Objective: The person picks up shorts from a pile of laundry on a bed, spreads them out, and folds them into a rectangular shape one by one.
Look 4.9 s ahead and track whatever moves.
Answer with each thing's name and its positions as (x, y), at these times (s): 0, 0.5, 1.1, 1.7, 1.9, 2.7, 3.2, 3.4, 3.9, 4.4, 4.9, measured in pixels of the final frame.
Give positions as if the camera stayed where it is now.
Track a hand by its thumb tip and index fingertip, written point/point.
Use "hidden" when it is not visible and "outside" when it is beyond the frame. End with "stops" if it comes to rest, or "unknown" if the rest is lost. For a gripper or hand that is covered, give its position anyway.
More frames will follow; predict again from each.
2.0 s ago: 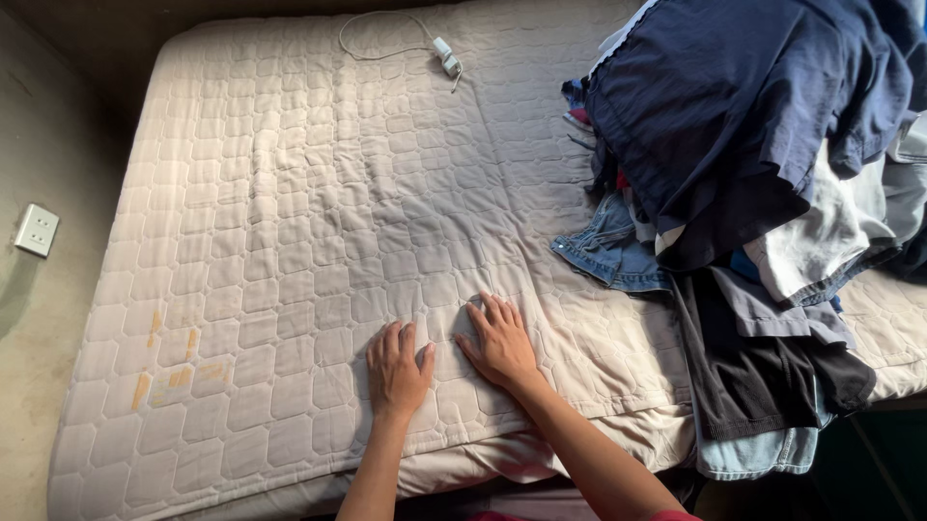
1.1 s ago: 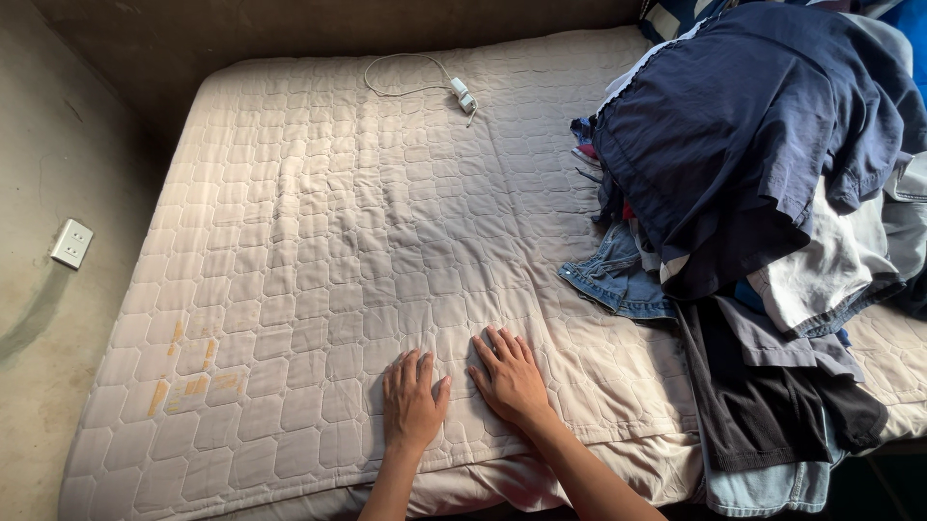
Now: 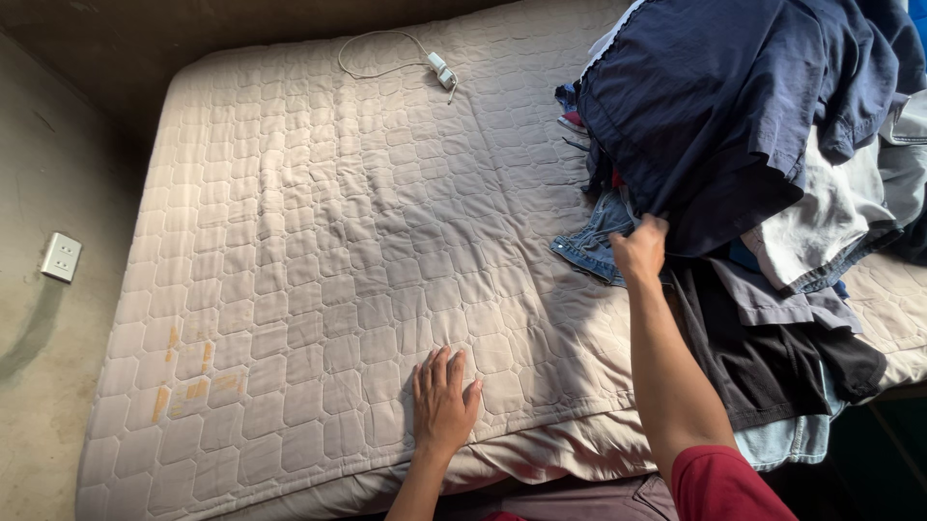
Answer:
navy shorts with white lining: (717, 113) (573, 252) (512, 346) (478, 362) (478, 372) (448, 385) (374, 291) (404, 313) (402, 328) (430, 342) (405, 384)
left hand: (479, 382)/(459, 352) (424, 331)/(431, 323) (423, 410)/(421, 411) (401, 334)/(387, 332) (445, 325)/(427, 312) (419, 274)/(417, 272) (375, 424)/(369, 396) (392, 471)/(381, 480) (443, 355)/(440, 315) (434, 380)/(426, 375) (340, 347)/(336, 336)
right hand: (617, 238)/(647, 216) outside/(414, 512) (499, 338)/(495, 328) (507, 419)/(511, 413) (496, 433)/(508, 429) (442, 292)/(441, 263) (496, 296)/(501, 294) (540, 351)/(548, 339) (500, 316)/(491, 314) (526, 309)/(512, 287) (478, 330)/(483, 305)

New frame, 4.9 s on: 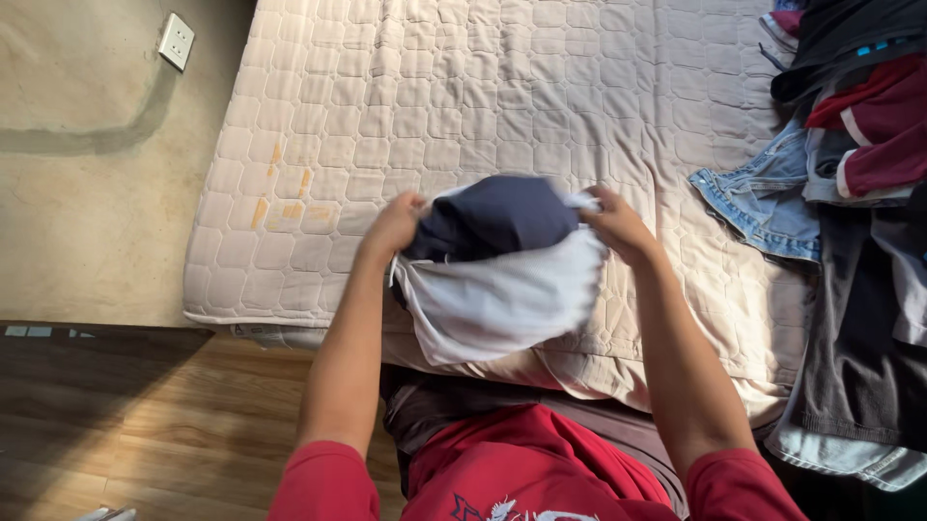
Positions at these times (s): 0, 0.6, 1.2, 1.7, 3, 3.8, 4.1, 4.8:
navy shorts with white lining: (500, 260) (497, 266) (499, 266) (506, 252) (503, 255) (448, 232) (435, 238) (481, 227)
left hand: (430, 204)/(425, 191) (440, 265)/(446, 267) (477, 247)/(476, 229) (401, 256)/(364, 245) (508, 216)/(500, 218) (328, 179)/(289, 167) (511, 232)/(515, 188) (525, 246)/(540, 236)
right hand: (573, 225)/(585, 200) (510, 352)/(504, 343) (511, 265)/(503, 255) (656, 240)/(672, 228) (553, 246)/(587, 234) (541, 264)/(547, 237) (549, 267)/(564, 247) (571, 290)/(584, 271)

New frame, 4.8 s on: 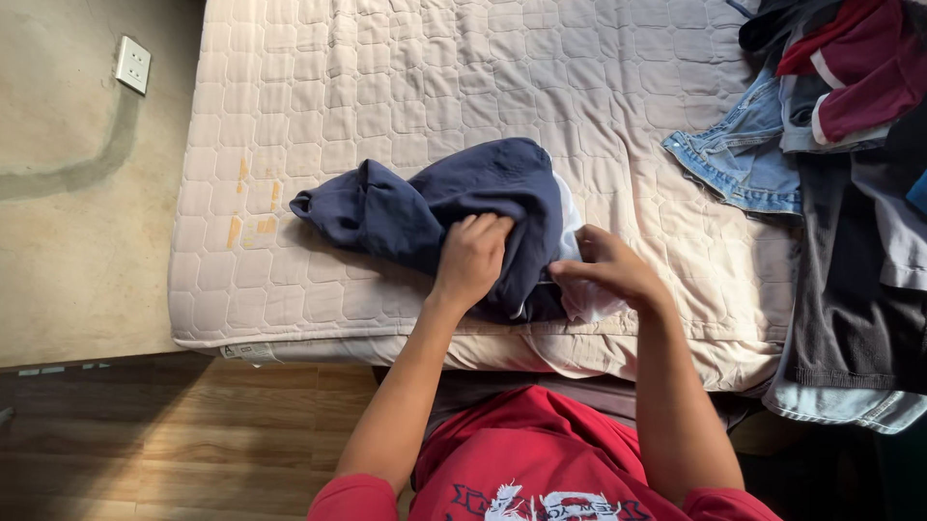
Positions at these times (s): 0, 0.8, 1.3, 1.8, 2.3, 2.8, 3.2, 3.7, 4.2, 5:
navy shorts with white lining: (456, 217) (487, 210) (534, 217) (465, 220) (449, 219) (418, 242) (404, 241) (499, 206) (509, 202) (544, 201)
left hand: (501, 232)/(516, 220) (464, 200)/(453, 183) (484, 186)/(482, 179) (461, 211)/(461, 201) (538, 203)/(533, 185) (348, 294)/(353, 294) (364, 245)/(351, 224) (386, 311)/(386, 274) (420, 302)/(407, 265) (500, 252)/(510, 212)
right hand: (557, 270)/(570, 247) (637, 209)/(644, 199) (746, 180)/(748, 173) (549, 251)/(544, 233) (531, 281)/(537, 269) (509, 237)/(509, 232) (489, 215)/(483, 186) (590, 282)/(585, 273) (564, 205)/(572, 175) (682, 209)/(693, 219)

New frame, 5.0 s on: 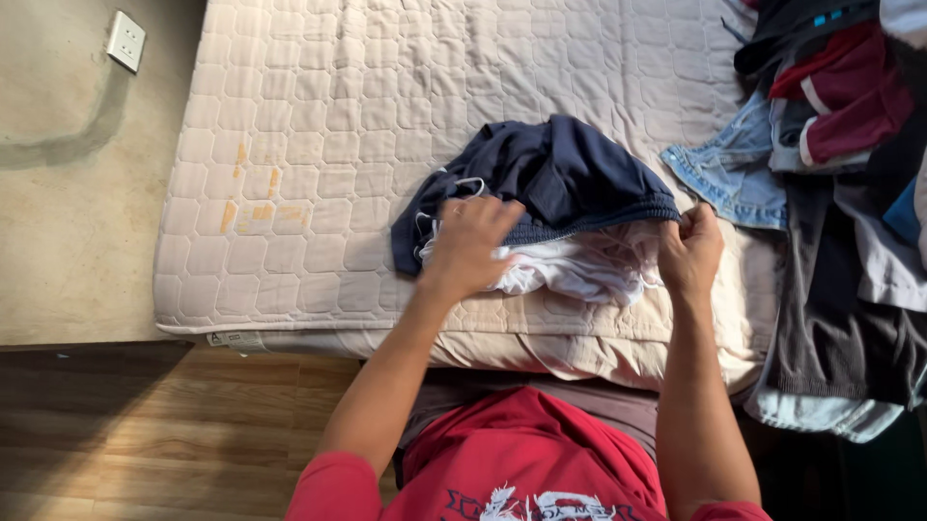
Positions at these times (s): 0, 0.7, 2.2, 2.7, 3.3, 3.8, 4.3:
navy shorts with white lining: (543, 203) (534, 217) (516, 231) (495, 238) (501, 240) (486, 240) (496, 215)
left hand: (500, 249)/(512, 210) (454, 290)/(439, 261) (391, 291)/(380, 282) (378, 264)/(369, 258) (312, 243)/(313, 252) (374, 161)/(357, 172) (329, 105)/(310, 122)
right hand: (672, 219)/(682, 228) (659, 231)/(647, 230) (695, 229)/(691, 224) (638, 285)/(645, 284) (679, 245)/(692, 242) (522, 102)/(533, 93) (642, 65)/(640, 82)

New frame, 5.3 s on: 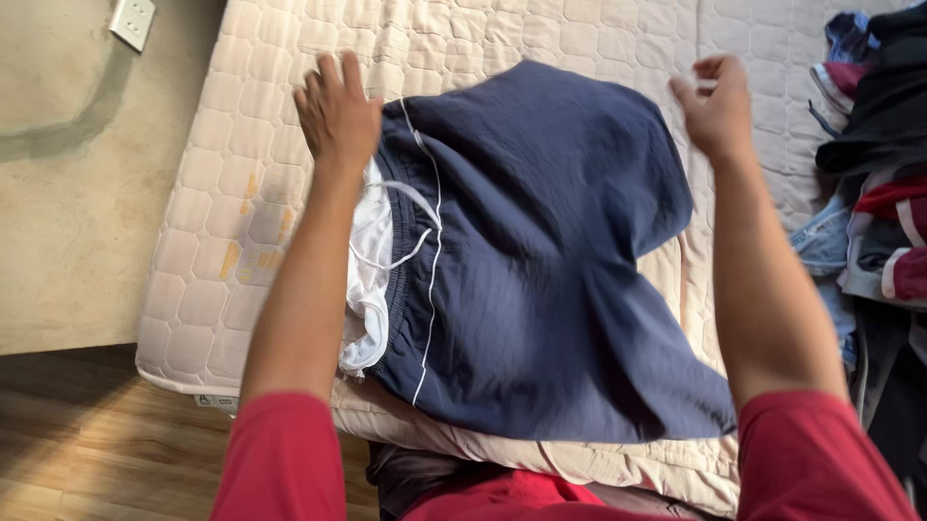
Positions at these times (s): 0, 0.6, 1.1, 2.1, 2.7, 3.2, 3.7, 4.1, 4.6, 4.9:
navy shorts with white lining: (536, 260) (527, 293) (524, 307) (539, 290) (525, 300) (538, 386) (523, 396) (526, 380) (525, 391) (554, 393)
left hand: (385, 94)/(347, 59) (394, 377)/(364, 370) (317, 383)/(327, 367) (398, 156)/(372, 136) (376, 145)/(367, 137) (335, 383)/(328, 367) (352, 349)/(340, 351) (372, 294)/(350, 294) (395, 304)/(349, 276) (400, 371)/(363, 355)
right hand: (677, 84)/(703, 68) (740, 443)/(724, 432) (791, 405)/(770, 406) (641, 155)/(658, 149) (651, 102)/(666, 89) (811, 519)/(823, 497) (684, 371)/(693, 375) (728, 301)/(738, 298) (614, 329)/(611, 305) (614, 285)/(625, 248)

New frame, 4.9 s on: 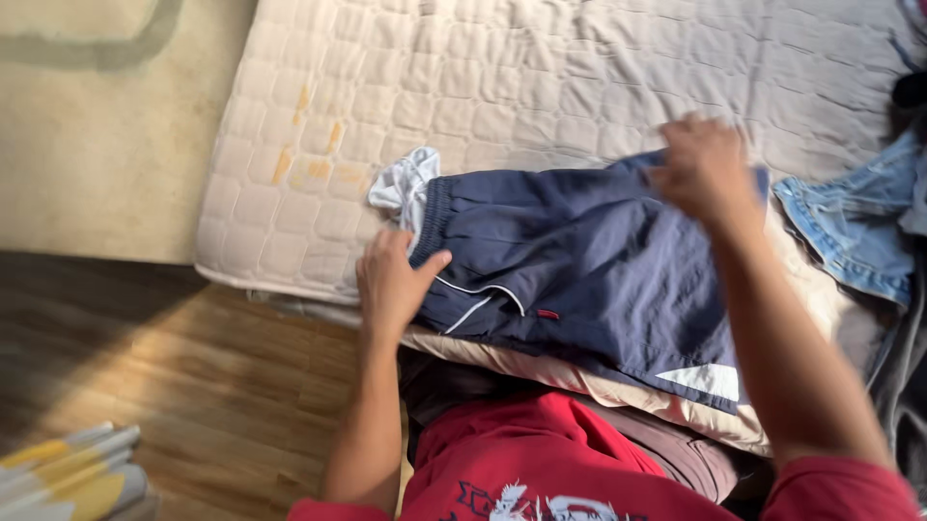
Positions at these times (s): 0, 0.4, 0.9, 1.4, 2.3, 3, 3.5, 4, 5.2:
navy shorts with white lining: (587, 275) (587, 261) (594, 265) (584, 267) (598, 258) (579, 257) (589, 252) (590, 256) (601, 245)
left hand: (444, 248)/(409, 234) (474, 281)/(472, 278) (475, 252)/(469, 226) (431, 213)/(436, 201) (509, 268)/(491, 244) (492, 260)/(480, 239) (531, 244)/(521, 234) (503, 224)/(498, 201) (448, 298)/(430, 285)
right hand: (650, 179)/(663, 144) (456, 228)/(458, 190) (530, 227)/(523, 183) (540, 277)/(522, 251) (553, 287)/(580, 260) (577, 259)/(562, 254) (586, 250)/(589, 218) (669, 202)/(653, 193) (730, 121)/(752, 113)

